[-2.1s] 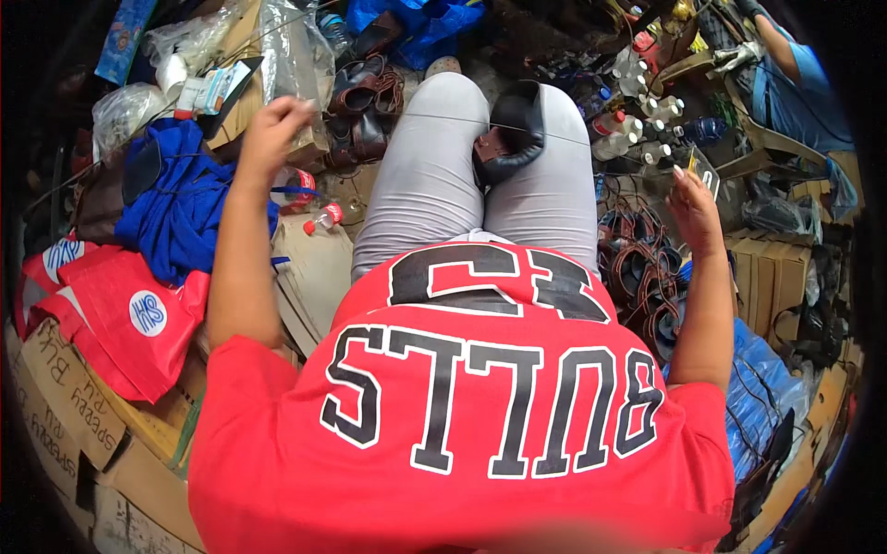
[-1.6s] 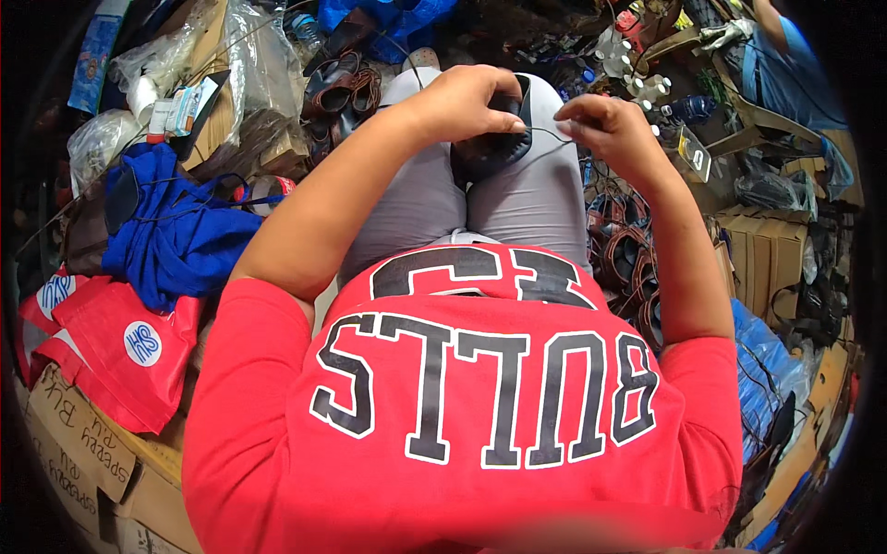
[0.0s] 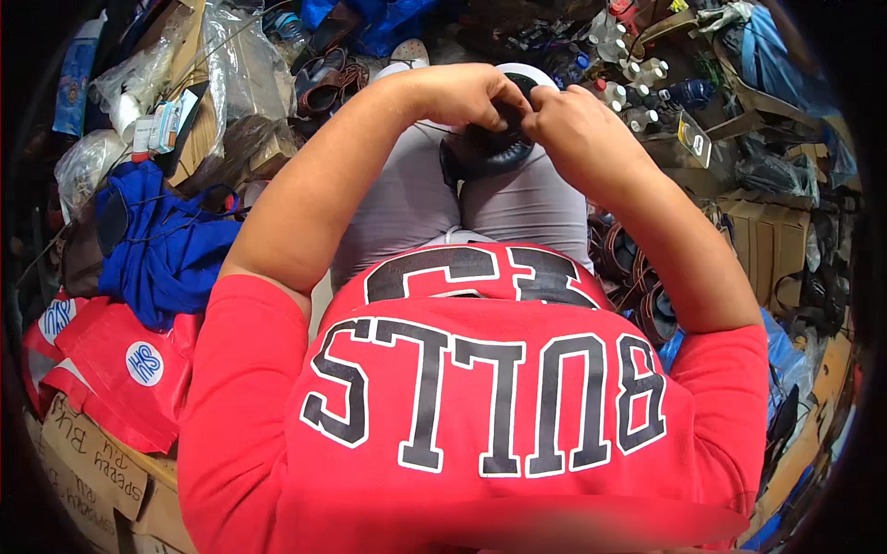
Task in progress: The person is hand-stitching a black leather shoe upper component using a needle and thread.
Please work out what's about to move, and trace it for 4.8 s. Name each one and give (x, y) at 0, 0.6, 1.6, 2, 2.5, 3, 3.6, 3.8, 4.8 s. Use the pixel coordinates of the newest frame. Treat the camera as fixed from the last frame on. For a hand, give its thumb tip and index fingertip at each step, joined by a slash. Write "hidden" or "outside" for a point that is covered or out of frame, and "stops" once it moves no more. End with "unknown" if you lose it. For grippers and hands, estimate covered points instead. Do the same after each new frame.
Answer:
black and brown leather shoe upper: (492, 138) (491, 126) (504, 126) (543, 148) (547, 171) (575, 167) (574, 178) (579, 182) (592, 207)
black thread with needles: (532, 118) (550, 110) (405, 136) (405, 136) (405, 136) (405, 136) hidden hidden hidden
left hand: (504, 129)/(521, 122) (429, 69)/(428, 88) (496, 165)/(495, 138) (517, 178)/(529, 150) (503, 206)/(529, 164) (502, 214)/(536, 181) (385, 156)/(387, 156) (382, 144)/(383, 144) (328, 126)/(328, 121)
right hand: (554, 132)/(542, 133) (596, 72)/(578, 78) (511, 113)/(530, 99) (577, 127)/(584, 148) (578, 179)/(594, 192) (625, 177)/(630, 195) (636, 194)/(638, 205) (641, 200)/(645, 210) (662, 223)/(673, 241)

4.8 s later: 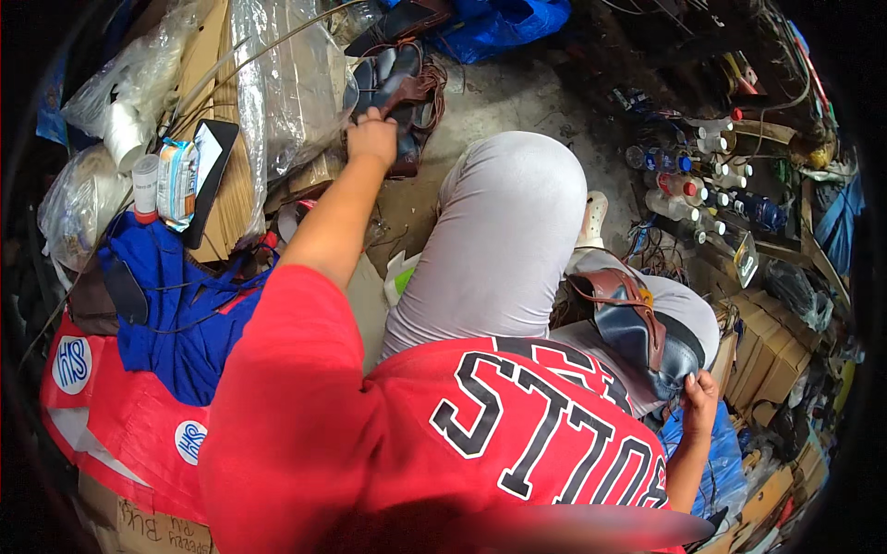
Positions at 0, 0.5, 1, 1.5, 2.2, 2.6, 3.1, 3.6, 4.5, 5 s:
black and brown leather shoe upper: (640, 332) (633, 332) (633, 336) (645, 323) (625, 305) (643, 303) (627, 279) (622, 285) (637, 387) (637, 387)
black thread with needles: hidden hidden hidden hidden hidden (647, 376) (663, 493) (606, 278) (609, 528) (564, 353)
navy and brown laced shoe upper: (381, 83) (387, 84) (371, 129) stops
navy and brown laced shoe upper: (399, 24) (399, 24) (403, 18) (432, 77) (379, 190) (401, 211) (436, 247) (479, 291) stops
left hand: (386, 139)/(386, 130) (436, 90)/(426, 76) (441, 12)/outside (439, 103)/(439, 111) (382, 201)/(374, 175) (630, 334)/(643, 320) outside/(701, 487) unknown
right hand: (689, 376)/(690, 390) (688, 370)/(690, 388) (686, 378)/(686, 395) (690, 366)/(691, 384) (678, 353)/(677, 364) (668, 307)/(651, 309) (676, 300)/(667, 301) (652, 309)/(658, 307) (717, 371)/(698, 354) (658, 345)/(659, 335)

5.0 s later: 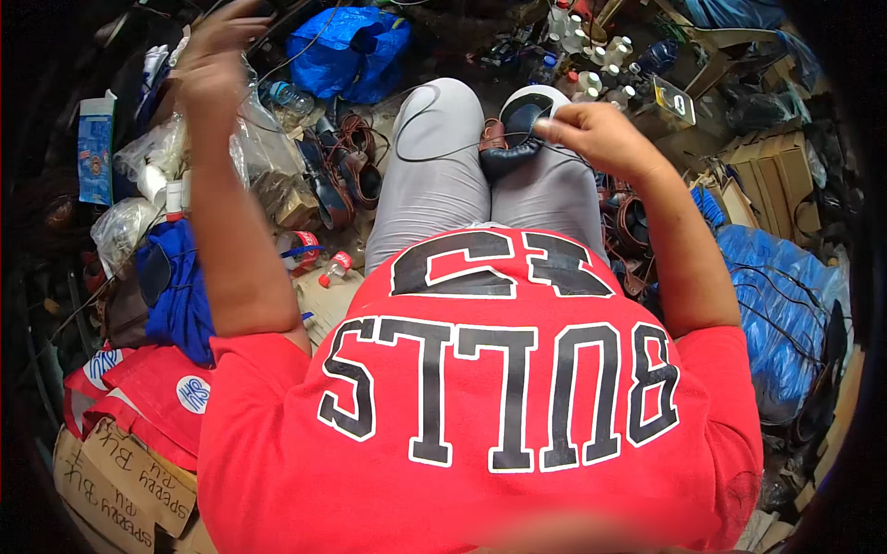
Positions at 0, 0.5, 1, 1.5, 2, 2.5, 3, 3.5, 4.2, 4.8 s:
black and brown leather shoe upper: (511, 138) (522, 144) (525, 144) (526, 145) (527, 146) (526, 149) (522, 147) (527, 143) stops
black thread with needles: (423, 138) (570, 156) (562, 154) (563, 156) (568, 157) (558, 144) (553, 143) (556, 156) stops
left hand: (226, 50)/(244, 35) (552, 132)/(545, 116) (539, 131)/(554, 127) (534, 134)/(553, 132) (540, 139)/(559, 131) (541, 139)/(556, 129) (541, 137)/(555, 127) (485, 153)/(505, 139) (517, 144)/(529, 139) (521, 141)/(534, 136)
right hand: (540, 128)/(559, 139) (600, 153)/(615, 171) (583, 151)/(574, 144) (582, 146)/(573, 142) (583, 152)/(572, 145) (570, 155)/(562, 143) (562, 151)/(555, 143) (564, 169)/(555, 152) (585, 155)/(560, 144) (574, 159)/(557, 146)

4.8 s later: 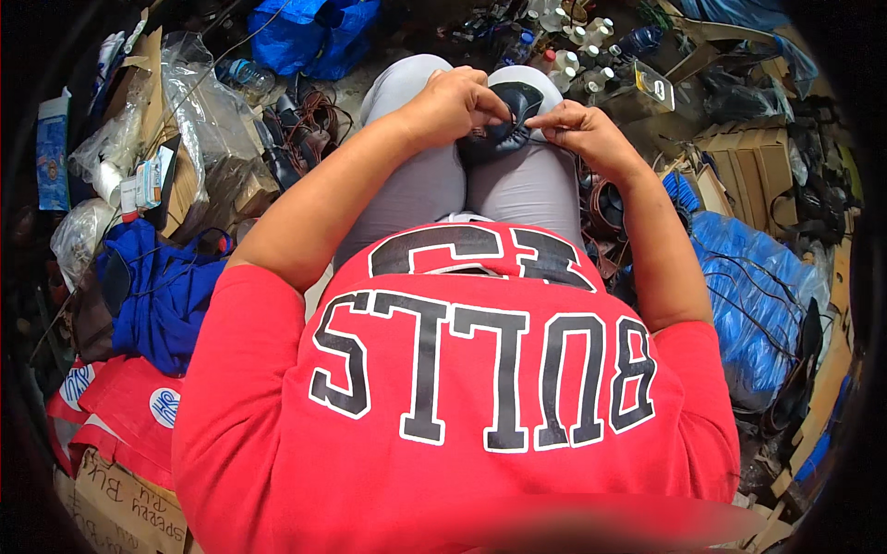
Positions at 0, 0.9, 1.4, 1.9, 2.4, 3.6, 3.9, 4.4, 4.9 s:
black thread with needles: (529, 136) (521, 131) (544, 137) (541, 138) (545, 132) (528, 123) (544, 123) (547, 128) (532, 127)
left hand: (489, 121)/(504, 116) (506, 123)/(504, 114) (489, 116)/(489, 113) (493, 120)/(489, 118) (366, 86)/(365, 85) (449, 123)/(463, 108) (321, 97)/(324, 108) (506, 117)/(503, 101) (512, 123)/(520, 114)
right hand: (547, 140)/(528, 127) (528, 128)/(530, 125) (563, 155)/(564, 159) (562, 119)/(567, 113) (627, 127)/(625, 123) (546, 146)/(540, 129) (655, 152)/(648, 156) (554, 115)/(548, 106) (542, 138)/(536, 129)

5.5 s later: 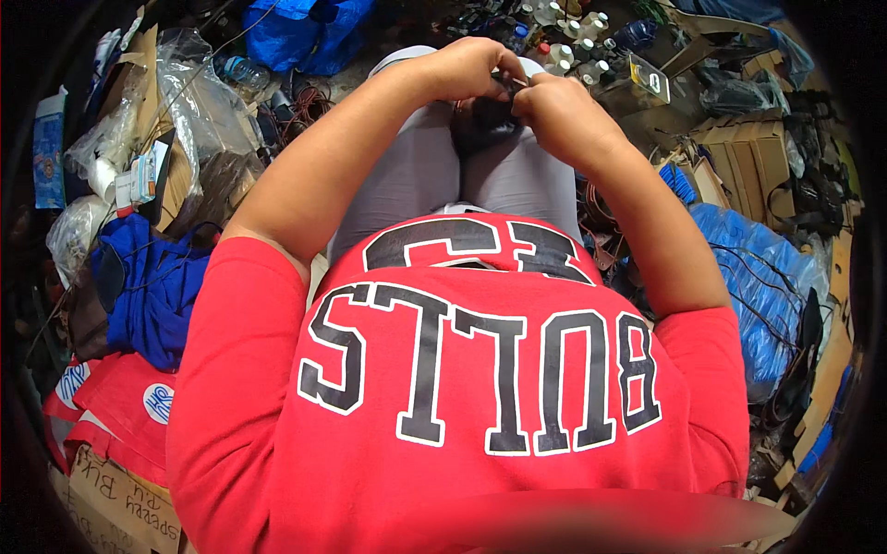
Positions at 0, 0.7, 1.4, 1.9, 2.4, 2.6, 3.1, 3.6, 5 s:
black thread with needles: (521, 86) (537, 114) (519, 106) (551, 149) (549, 146) (550, 146) (550, 142) (541, 129) (538, 138)
left hand: (496, 105)/(512, 89) (450, 11)/(440, 47) (518, 100)/(514, 84) (521, 100)/(521, 95) (502, 104)/(524, 99) (503, 104)/(525, 100) (522, 104)/(532, 98) (500, 90)/(519, 82) (481, 116)/(494, 105)
right hand: (535, 117)/(527, 114) (615, 80)/(599, 105) (523, 121)/(534, 126) (564, 129)/(558, 122) (554, 123)/(544, 114) (554, 123)/(543, 114) (551, 122)/(542, 113) (535, 124)/(531, 112) (566, 125)/(532, 111)

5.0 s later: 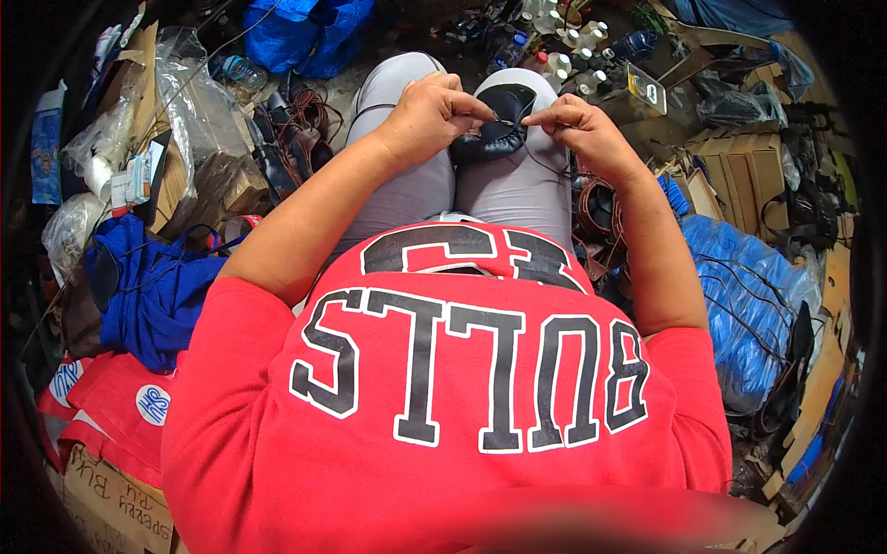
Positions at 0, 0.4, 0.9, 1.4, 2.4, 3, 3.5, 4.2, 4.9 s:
black thread with needles: (532, 150) (532, 148) (526, 140) (533, 151) (518, 127) (531, 122) (568, 125) (543, 126) (529, 126)
left hand: (475, 126)/(488, 115) (481, 126)/(495, 117) (483, 130)/(490, 116) (485, 121)/(484, 114) (480, 116)/(481, 112) (414, 28)/(439, 56) (68, 140)/(67, 137) (286, 95)/(286, 101) (504, 120)/(502, 110)
right hand: (561, 138)/(527, 123) (560, 139)/(527, 123) (533, 136)/(520, 115) (525, 127)/(533, 126) (535, 124)/(536, 119) (560, 41)/(537, 50) (770, 203)/(774, 191) (638, 148)/(632, 150) (541, 119)/(537, 115)

